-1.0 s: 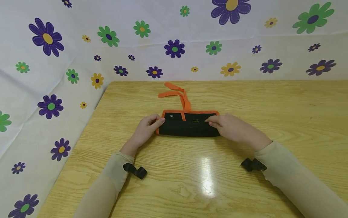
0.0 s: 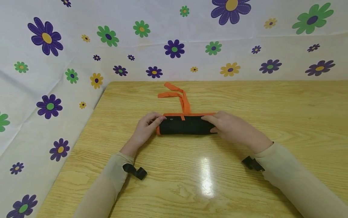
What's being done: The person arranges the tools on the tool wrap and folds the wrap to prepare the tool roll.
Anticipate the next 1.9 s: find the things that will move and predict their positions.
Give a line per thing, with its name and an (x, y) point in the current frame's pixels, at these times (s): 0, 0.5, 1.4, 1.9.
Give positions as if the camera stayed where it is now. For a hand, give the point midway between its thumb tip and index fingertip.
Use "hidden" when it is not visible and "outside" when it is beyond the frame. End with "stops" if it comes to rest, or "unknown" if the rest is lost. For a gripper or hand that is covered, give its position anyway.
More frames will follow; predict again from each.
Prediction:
left hand: (165, 118) (171, 124) (168, 118) (168, 118)

